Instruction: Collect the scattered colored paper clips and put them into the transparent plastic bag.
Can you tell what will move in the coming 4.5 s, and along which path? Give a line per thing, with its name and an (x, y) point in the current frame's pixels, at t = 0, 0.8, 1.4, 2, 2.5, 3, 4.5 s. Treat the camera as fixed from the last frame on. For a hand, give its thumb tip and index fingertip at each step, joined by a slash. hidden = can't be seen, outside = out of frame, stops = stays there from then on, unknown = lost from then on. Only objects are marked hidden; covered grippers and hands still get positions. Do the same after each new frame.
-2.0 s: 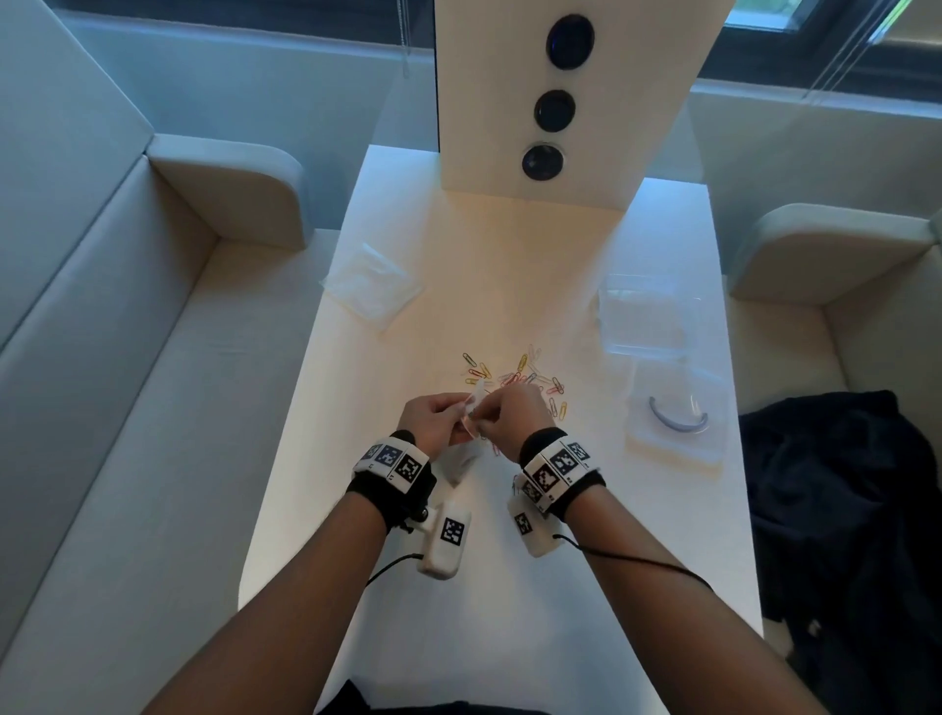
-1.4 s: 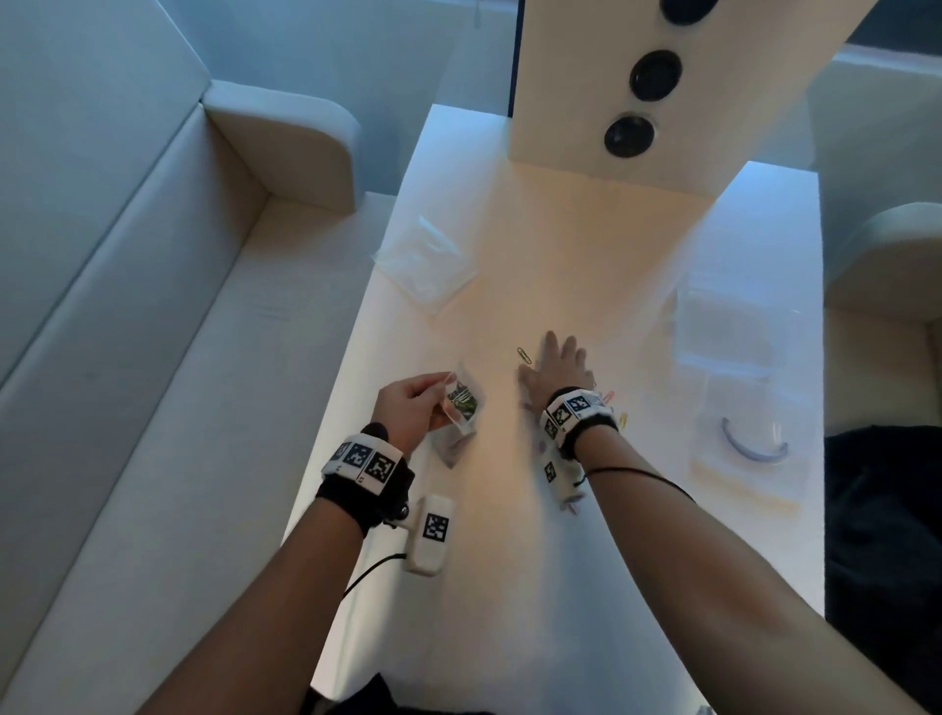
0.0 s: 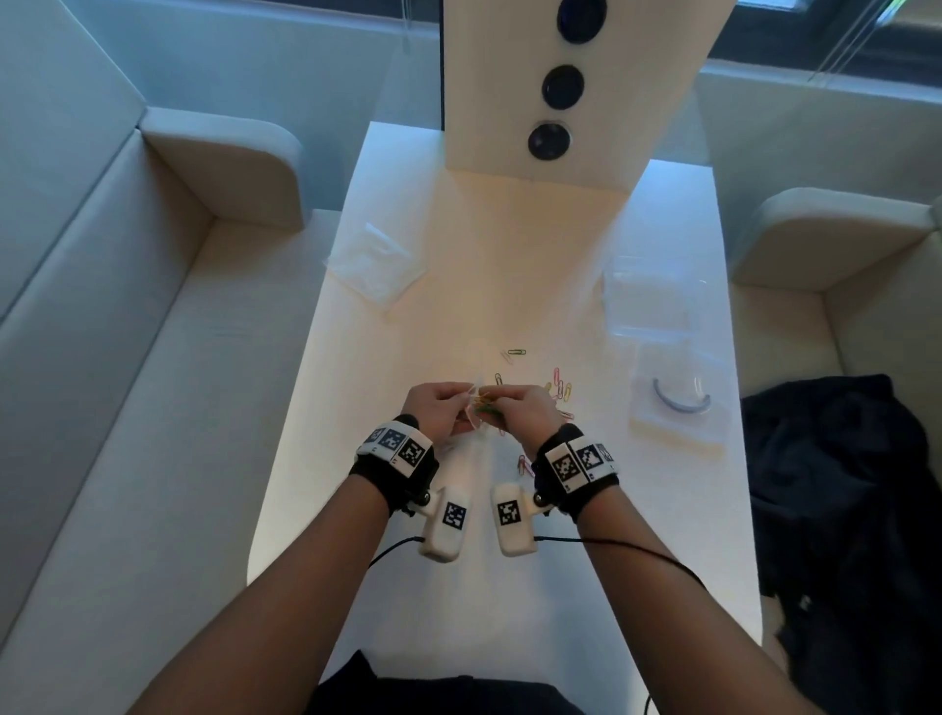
transparent zip bag: (473, 413) (461, 418) (451, 411) (480, 423) (483, 423) (475, 423) (477, 436)
colored paper clips: (553, 392) (553, 392) (537, 396) (546, 422) (608, 468) stops
left hand: (470, 397)/(476, 392) (462, 389)/(468, 386) (440, 387)/(447, 381) (473, 410)/(477, 404) (475, 413)/(483, 408) (468, 411)/(477, 403) (467, 421)/(471, 415)
right hand: (493, 407)/(482, 396) (488, 392)/(464, 394) (482, 428)/(485, 385) (563, 410)/(556, 407) (496, 421)/(488, 414) (475, 418)/(471, 432) (561, 413)/(562, 409)

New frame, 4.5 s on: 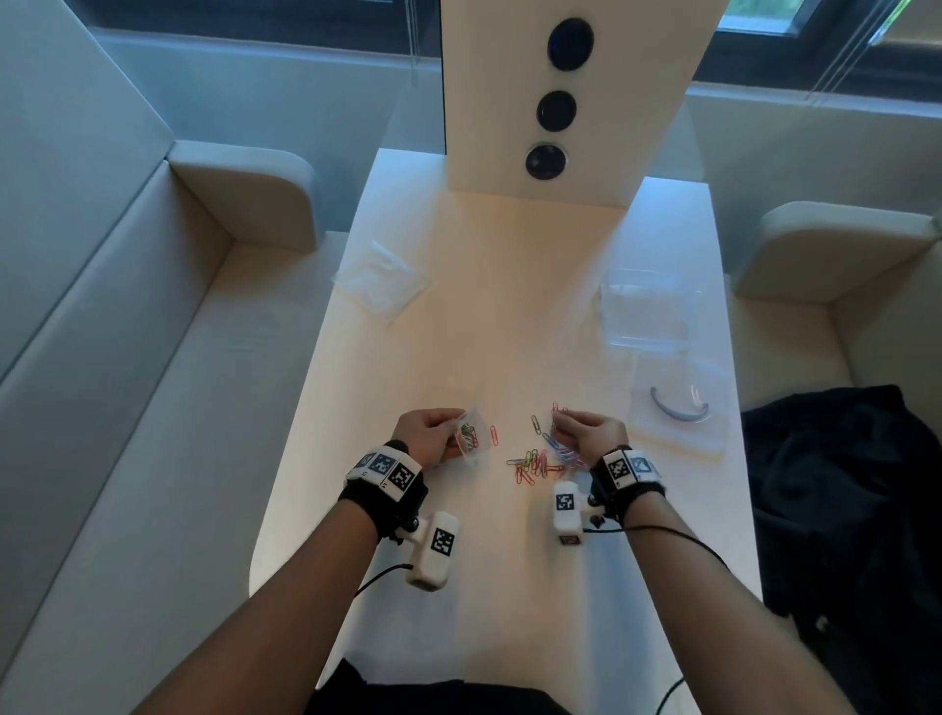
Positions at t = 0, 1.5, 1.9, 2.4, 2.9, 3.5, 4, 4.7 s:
transparent zip bag: (471, 438) (455, 445) (456, 443) (483, 439) (465, 449) (430, 445) (423, 447) (450, 452)
colored paper clips: (539, 458) (523, 461) (496, 434) (494, 427) (439, 446) (477, 441) (361, 443) (410, 474)
left hand: (461, 423)/(465, 418) (436, 422)/(451, 415) (441, 419)/(455, 412) (469, 420)/(482, 414) (462, 425)/(475, 418) (406, 422)/(420, 413) (403, 429)/(416, 419) (433, 434)/(446, 426)
right hand: (554, 417)/(557, 415) (513, 484)/(547, 433) (520, 446)/(525, 448) (514, 419)/(508, 409) (484, 433)/(480, 421) (524, 436)/(555, 419) (503, 487)/(488, 454) (520, 436)/(517, 431)

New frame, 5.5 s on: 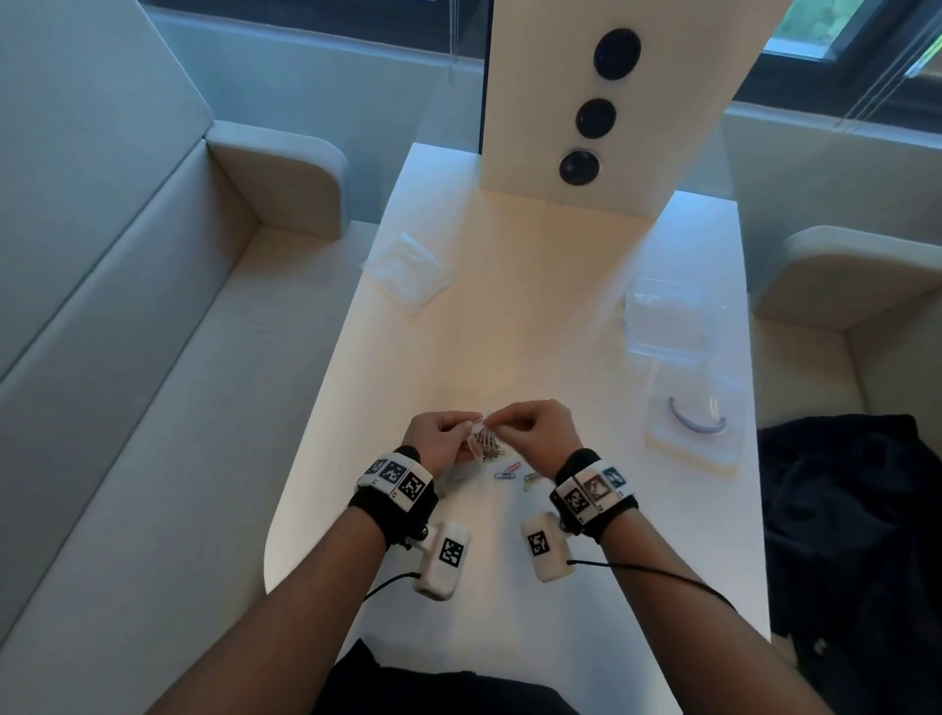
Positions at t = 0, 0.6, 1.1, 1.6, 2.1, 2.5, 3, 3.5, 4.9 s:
transparent zip bag: (478, 447) (468, 448) (463, 450) (473, 447) (472, 447) (465, 450) (462, 453) (465, 449) (460, 462)
colored paper clips: (486, 442) (476, 442) (469, 444) (478, 443) (477, 442) (469, 446) (469, 446) (469, 443) (464, 460)
left hand: (468, 425)/(480, 421) (452, 428)/(464, 421) (446, 431)/(457, 422) (459, 425)/(469, 420) (460, 424)/(472, 419) (449, 430)/(461, 423) (448, 432)/(462, 425) (450, 429)/(462, 423) (447, 429)/(467, 434)
right hand: (497, 427)/(488, 424) (524, 492)/(524, 472) (499, 464)/(498, 469) (547, 432)/(548, 430) (515, 422)/(503, 410) (591, 519)/(561, 486) (554, 463)/(549, 468) (521, 459)/(515, 467) (483, 443)/(487, 437)

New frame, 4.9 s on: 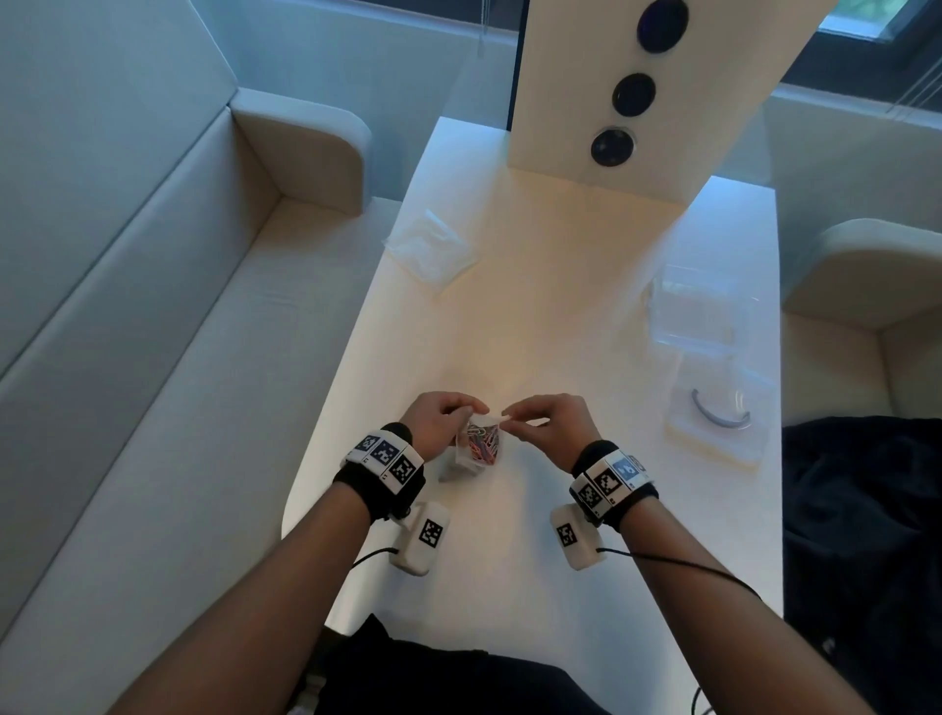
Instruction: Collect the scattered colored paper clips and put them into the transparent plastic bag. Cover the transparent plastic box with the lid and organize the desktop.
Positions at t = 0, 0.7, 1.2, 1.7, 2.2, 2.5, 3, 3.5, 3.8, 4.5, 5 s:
transparent zip bag: (478, 444) (479, 440) (464, 417) stops
colored paper clips: (483, 442) (479, 445) (464, 423) stops
empty clear plastic bags: (431, 249) (431, 249) (431, 249) (431, 249) (487, 273) (590, 373) (618, 433) (599, 426) (599, 426) hidden hidden
transparent plastic box: (698, 310) (698, 310) (698, 310) (698, 310) (589, 360) (598, 412) (609, 410) stops
clear lid with gray handle: (718, 407) (718, 407) (718, 407) (718, 407) (718, 407) (718, 407) (718, 407) (734, 425) (717, 389) (566, 413) (554, 417)
left hand: (467, 410)/(487, 416) (492, 388)/(488, 385) (436, 362)/(432, 352) (450, 306)/(439, 282) (485, 298)/(483, 298) (576, 401)/(570, 403) (589, 428)/(600, 417) (558, 411)/(593, 390) (570, 401)/(580, 375) (514, 395)/(504, 386) (527, 424)/(504, 392)
right hand: (502, 426)/(507, 421) (507, 401)/(508, 406) (513, 385)/(511, 386) (672, 342)/(666, 337) (573, 395)/(567, 396) (593, 450)/(608, 448) (651, 432)/(641, 412) (733, 435)/(775, 441) (759, 396)/(771, 391) (616, 416)/(621, 397) (599, 428)/(613, 400)

